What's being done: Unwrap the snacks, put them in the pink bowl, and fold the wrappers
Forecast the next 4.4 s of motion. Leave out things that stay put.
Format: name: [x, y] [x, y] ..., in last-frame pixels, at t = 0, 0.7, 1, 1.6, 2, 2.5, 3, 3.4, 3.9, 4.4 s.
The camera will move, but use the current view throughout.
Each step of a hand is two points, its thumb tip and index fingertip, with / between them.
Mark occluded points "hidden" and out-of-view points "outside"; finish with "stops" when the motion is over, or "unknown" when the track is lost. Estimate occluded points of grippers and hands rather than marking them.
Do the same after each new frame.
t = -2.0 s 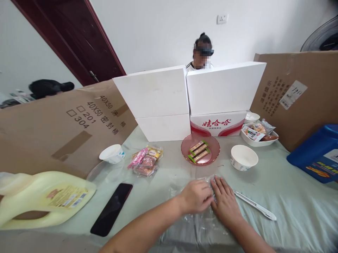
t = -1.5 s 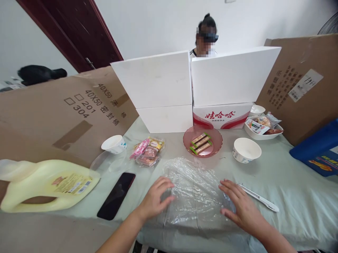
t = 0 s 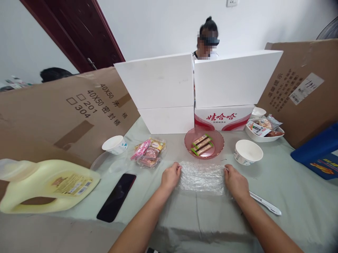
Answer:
clear plastic wrapper: [202, 178] [201, 179] [203, 179] [203, 183] [202, 182] [202, 183] [205, 195] [213, 201] [208, 191] [208, 194]
left hand: [180, 168]/[180, 169] [196, 184]/[197, 168] [178, 196]/[183, 188] [174, 178]/[177, 177] [178, 172]/[178, 173] [200, 189]/[200, 172] [200, 205]/[203, 194] [211, 247]/[218, 217] [205, 217]/[202, 190] [207, 186]/[206, 188]
right hand: [226, 170]/[225, 167] [206, 186]/[207, 170] [226, 203]/[223, 189] [232, 188]/[229, 187] [226, 179]/[227, 181] [204, 198]/[203, 177] [227, 229]/[224, 205] [237, 230]/[228, 232] [207, 175]/[204, 172] [206, 175]/[204, 173]

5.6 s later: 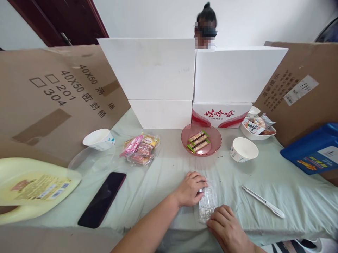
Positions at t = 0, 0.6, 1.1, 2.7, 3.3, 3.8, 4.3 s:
clear plastic wrapper: [206, 201] [207, 199] [206, 187] hidden hidden hidden hidden
pink snack pack: [132, 145] [132, 145] [132, 145] [132, 145] [135, 145] [137, 142] [204, 182]
clear plastic wrapper: hidden hidden hidden hidden [135, 145] [137, 142] [203, 181]
white utility knife: [264, 202] [264, 202] [264, 202] [264, 202] [255, 196] [249, 192] [242, 192]
left hand: [203, 195]/[209, 187] [203, 195]/[209, 185] [197, 189]/[208, 173] [201, 186]/[204, 181] [131, 156]/[133, 141] [131, 149]/[126, 142] [188, 178]/[190, 173]
right hand: [211, 225]/[207, 227] [212, 219]/[207, 222] [209, 178]/[207, 181] [231, 138]/[232, 136] unknown

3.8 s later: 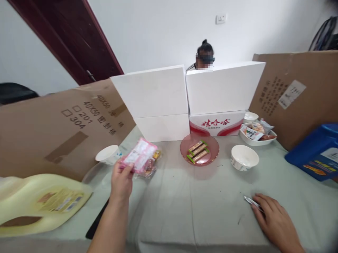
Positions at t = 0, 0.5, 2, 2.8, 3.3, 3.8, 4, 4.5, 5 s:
pink snack pack: [139, 155] [203, 192] [203, 195] [206, 201] [203, 202] [191, 159] [206, 152] [206, 156] [206, 156]
clear plastic wrapper: [139, 155] [203, 192] [201, 202] [200, 207] [200, 203] [192, 203] [193, 203] [196, 208] [195, 202]
white utility knife: [256, 204] [245, 204] [262, 200] stops
left hand: [134, 162]/[130, 156] [188, 189]/[189, 183] [195, 219]/[204, 212] [200, 204]/[208, 197] [197, 215]/[203, 191] [193, 168]/[193, 150] [204, 154]/[206, 153] [214, 184]/[216, 182] [174, 194]/[177, 185]
right hand: [253, 208]/[254, 199] [243, 204]/[239, 197] [220, 231]/[215, 239] [215, 198]/[207, 192] [217, 193]/[209, 183] [215, 195]/[207, 187] [214, 195]/[207, 187] [213, 196]/[208, 187] [214, 197]/[213, 185]

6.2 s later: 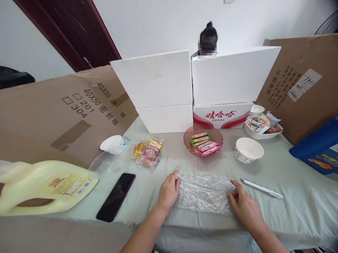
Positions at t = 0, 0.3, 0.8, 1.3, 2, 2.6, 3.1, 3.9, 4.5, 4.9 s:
clear plastic wrapper: [204, 192] [205, 192] [203, 194] [197, 195] [199, 193] [202, 190] [195, 188] [208, 197] [202, 190] [208, 190]
left hand: [175, 181]/[178, 172] [181, 181]/[185, 175] [205, 218]/[208, 190] [182, 219]/[181, 184] [171, 198]/[176, 199] [177, 179]/[177, 176] [177, 192]/[172, 176] [211, 242]/[209, 201] [205, 216]/[208, 202] [202, 187]/[203, 187]
right hand: [230, 192]/[231, 183] [232, 194]/[230, 184] [230, 193]/[228, 182] [216, 215]/[215, 188] [235, 215]/[229, 213] [226, 187]/[227, 181] [217, 213]/[219, 188] [228, 218]/[222, 220] [203, 178]/[200, 171] [210, 174]/[207, 170]

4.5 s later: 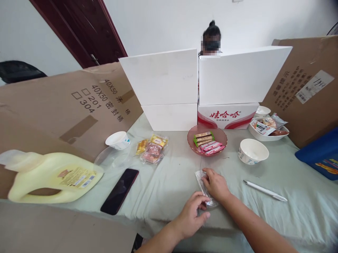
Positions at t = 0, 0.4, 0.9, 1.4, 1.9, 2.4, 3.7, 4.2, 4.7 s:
clear plastic wrapper: [205, 189] [210, 189] [212, 196] [211, 194] [206, 186] [212, 184] [251, 151] hidden hidden
yellow snack packet: [159, 141] [159, 141] [159, 141] [159, 141] [159, 141] [159, 141] [159, 141] [160, 140] [178, 142]
clear plastic wrapper: hidden hidden hidden hidden hidden hidden hidden [160, 140] [178, 142]
left hand: [207, 214]/[210, 201] [205, 186]/[205, 186] [205, 188]/[210, 186] [206, 193]/[215, 186] [201, 186]/[207, 176] [206, 189]/[207, 181] [204, 189]/[208, 183] [161, 134]/[160, 129] [176, 145]/[175, 142]
right hand: [206, 177]/[203, 170] [213, 173]/[210, 169] [211, 219]/[205, 209] [215, 210]/[211, 212] [209, 177]/[209, 180] [222, 169]/[222, 169] [251, 148]/[248, 148] unknown

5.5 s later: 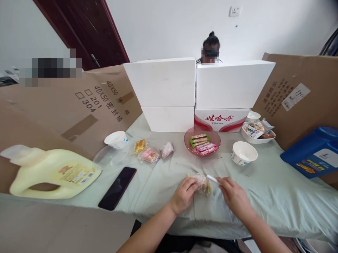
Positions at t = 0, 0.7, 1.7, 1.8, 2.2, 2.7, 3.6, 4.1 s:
yellow snack packet: [202, 185] [205, 185] [204, 182] [203, 183] [198, 185] [208, 151] [200, 141] [200, 141]
clear plastic wrapper: [201, 185] [200, 180] [189, 176] [191, 184] [189, 189] [190, 195] [196, 194] [201, 196]
white utility knife: [217, 181] [250, 196] stops
left hand: [193, 189]/[201, 186] [193, 175]/[194, 179] [169, 176]/[164, 173] [167, 180]/[166, 176] [183, 195]/[185, 183] [182, 208]/[182, 184] [171, 184]/[175, 182] [193, 205]/[195, 186]
right hand: [222, 186]/[216, 180] [222, 199]/[217, 195] [217, 189]/[212, 190] [203, 215]/[199, 221] [205, 193]/[198, 185] [214, 155]/[210, 145] [218, 196]/[215, 188] [208, 183]/[207, 170]

